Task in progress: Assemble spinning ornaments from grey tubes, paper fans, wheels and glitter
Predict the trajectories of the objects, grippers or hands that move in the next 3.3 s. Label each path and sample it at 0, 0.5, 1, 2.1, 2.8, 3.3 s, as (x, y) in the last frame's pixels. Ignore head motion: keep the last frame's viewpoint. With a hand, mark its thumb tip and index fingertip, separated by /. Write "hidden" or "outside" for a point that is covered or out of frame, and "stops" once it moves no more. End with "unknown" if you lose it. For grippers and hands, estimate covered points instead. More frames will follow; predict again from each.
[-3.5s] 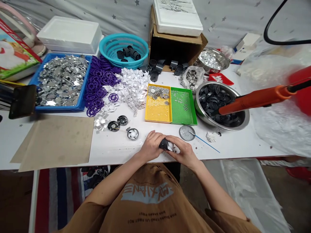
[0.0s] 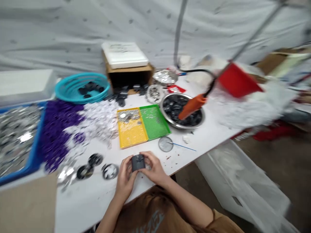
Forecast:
grey tube with white paper fan: (138, 162) (145, 161) (141, 164) (130, 158) stops
grey tube with white paper fan: (110, 172) hidden hidden (119, 179) (127, 172) (128, 172)
right hand: (138, 169)/(139, 153) (143, 167)/(143, 153) (138, 175)/(142, 151) (135, 168)/(136, 152) (132, 166)/(133, 147) (139, 165)/(139, 152)

